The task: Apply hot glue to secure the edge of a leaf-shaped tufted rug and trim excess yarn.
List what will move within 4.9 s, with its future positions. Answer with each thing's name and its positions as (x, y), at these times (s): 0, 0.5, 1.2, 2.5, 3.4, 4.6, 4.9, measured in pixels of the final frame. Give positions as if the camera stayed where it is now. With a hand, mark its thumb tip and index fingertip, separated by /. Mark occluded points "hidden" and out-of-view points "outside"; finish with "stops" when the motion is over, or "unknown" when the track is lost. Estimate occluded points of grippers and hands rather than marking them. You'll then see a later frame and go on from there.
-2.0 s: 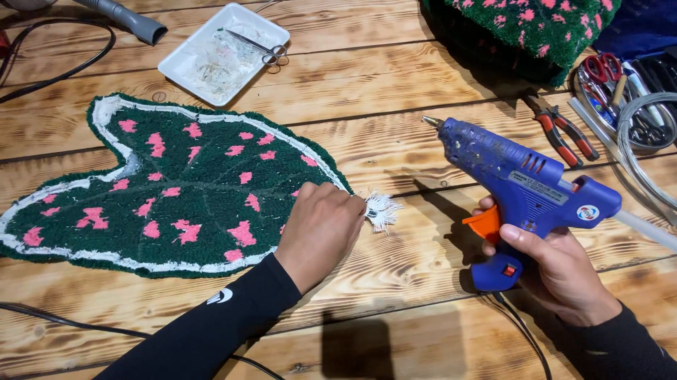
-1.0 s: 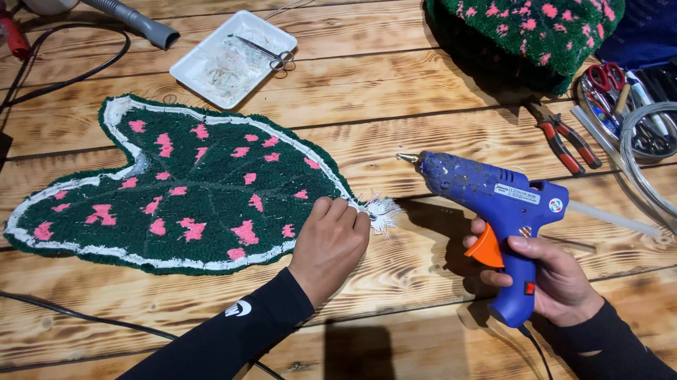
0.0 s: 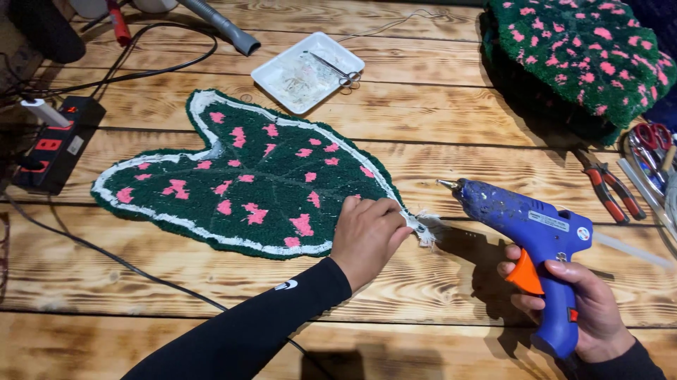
blue hot glue gun: (537, 230) (539, 223) (538, 216) (532, 214) (540, 215) (475, 78) (474, 81)
white plastic tray: (308, 73) (308, 73) (308, 73) (308, 73) (308, 73) (308, 73) (323, 78)
left hand: (410, 230)/(401, 229) (416, 235)/(413, 228) (416, 235)/(409, 216) (402, 228)/(397, 224) (387, 212)/(388, 194) (334, 127)/(317, 117) (276, 84)/(266, 69)
right hand: (552, 264)/(514, 246) (557, 259)/(517, 242) (555, 250)/(515, 234) (544, 249)/(508, 233) (556, 251)/(516, 230) (498, 65)/(464, 75) (496, 78)/(461, 88)

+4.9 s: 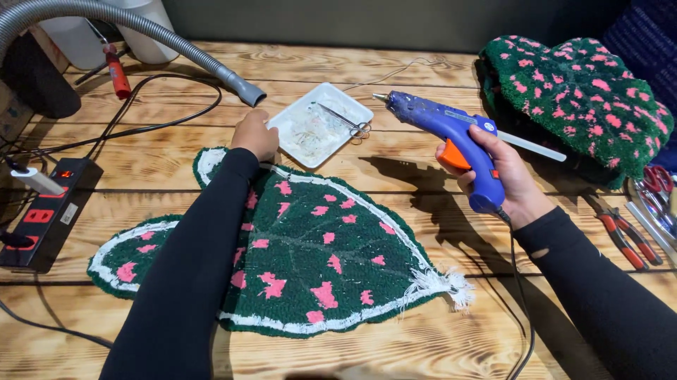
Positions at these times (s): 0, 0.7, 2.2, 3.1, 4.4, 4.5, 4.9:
blue hot glue gun: (458, 129) (497, 175) (501, 190) (502, 188) (520, 181) stops
white plastic tray: (319, 125) (407, 156) (421, 178) stops
left hand: (275, 129)/(266, 116) (366, 178)/(356, 170) (407, 158)/(409, 147) (406, 152)/(411, 138) (404, 152)/(404, 133) (404, 155)/(404, 134) (400, 156)/(397, 148)
right hand: (478, 127)/(447, 135) (518, 173)/(483, 178) (518, 193)/(485, 195) (518, 192)/(486, 198) (531, 188)/(502, 193) (532, 189)/(503, 192) (533, 188)/(506, 188)

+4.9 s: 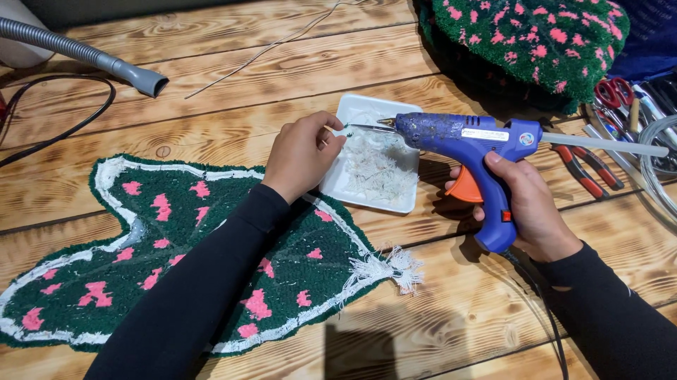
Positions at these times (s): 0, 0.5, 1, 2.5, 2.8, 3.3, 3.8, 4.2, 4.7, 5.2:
white yarn clump with orange strand: hidden hidden hidden (357, 145) (356, 139) (361, 132) (363, 131) (364, 128) (361, 125) (369, 124)
left hand: (341, 140)/(338, 130) (363, 176)/(360, 167) (352, 159)/(346, 155) (350, 144)/(349, 144) (350, 144)/(354, 131) (360, 134)/(361, 117) (363, 134)/(361, 112) (360, 133)/(353, 103) (354, 130)/(352, 111) (358, 127)/(366, 114)
right hand: (491, 153)/(463, 156) (496, 154)/(466, 157) (498, 154)/(467, 159) (501, 155)/(468, 160) (498, 155)/(467, 162) (494, 157)/(465, 162) (490, 161)/(466, 175) (482, 164)/(473, 164) (501, 151)/(467, 153) (496, 155)/(461, 158)

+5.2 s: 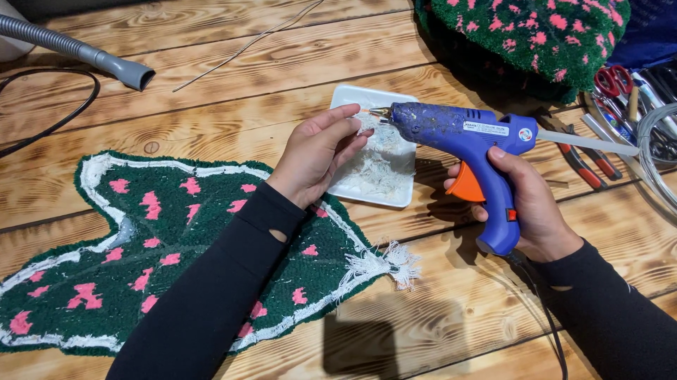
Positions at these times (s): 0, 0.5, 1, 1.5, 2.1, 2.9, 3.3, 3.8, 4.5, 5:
blue hot glue gun: (478, 140) (480, 141) (481, 141) (485, 138) (486, 140) (487, 143) (486, 147) (488, 147) (486, 139) (495, 134)
white yarn clump with orange strand: (365, 118) (364, 116) (364, 117) (356, 115) (365, 116) (363, 106) (362, 109) (361, 105) (334, 91) (364, 147)
left hand: (354, 122)/(361, 108) (351, 117)/(358, 103) (360, 124)/(353, 95) (347, 119)/(344, 98) (354, 124)/(357, 106) (349, 112)/(357, 100) (352, 112)/(345, 88) (355, 113)/(338, 77) (325, 98)/(322, 84) (358, 146)/(363, 142)
right hand: (494, 149)/(459, 153) (495, 149)/(460, 153) (488, 157)/(468, 147) (495, 152)/(476, 147) (498, 155)/(467, 148) (498, 160)/(465, 153) (492, 164)/(473, 149) (492, 166)/(475, 152) (493, 155)/(478, 149) (504, 146)/(480, 145)

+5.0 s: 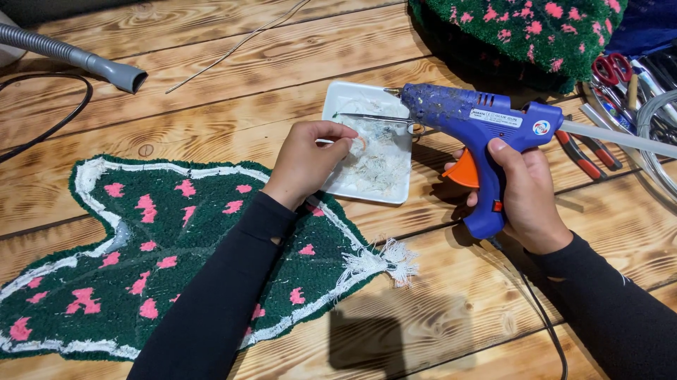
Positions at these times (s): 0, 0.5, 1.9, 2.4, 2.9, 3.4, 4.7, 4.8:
blue hot glue gun: (487, 128) (488, 129) (486, 130) (472, 140) (467, 143) (467, 144) (472, 137) (473, 138)
left hand: (350, 143)/(355, 139) (351, 145)/(353, 135) (354, 165)/(354, 160) (340, 124)/(347, 133) (342, 113)/(350, 127) (343, 111)/(351, 125) (334, 118)/(336, 120) (336, 120)/(331, 123)
right hand: (496, 139)/(472, 138) (496, 140)/(470, 139) (497, 140)/(463, 140) (484, 151)/(449, 162) (479, 156)/(445, 167) (474, 157)/(447, 162) (479, 154)/(463, 152) (477, 152)/(462, 150)

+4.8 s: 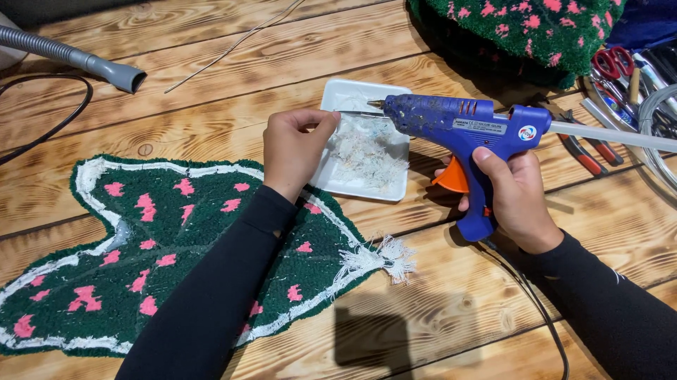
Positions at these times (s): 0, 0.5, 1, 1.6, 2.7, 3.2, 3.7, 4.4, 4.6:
blue hot glue gun: (474, 134) (474, 134) (477, 133) (490, 124) (485, 127) (473, 136) (470, 137) stops
left hand: (336, 118)/(331, 121) (346, 144)/(339, 149) (345, 135)/(336, 141) (390, 162)/(390, 155) (350, 124)/(353, 118) (354, 124)/(353, 102) (357, 121)/(360, 98) (353, 120)/(358, 98) (352, 119)/(358, 95)
right hand: (479, 149)/(464, 147) (480, 149)/(463, 142) (484, 145)/(462, 139) (500, 138)/(471, 137) (496, 140)/(463, 139) (481, 149)/(452, 150) (479, 151)/(450, 154) (473, 154)/(452, 151) (470, 156)/(455, 150)

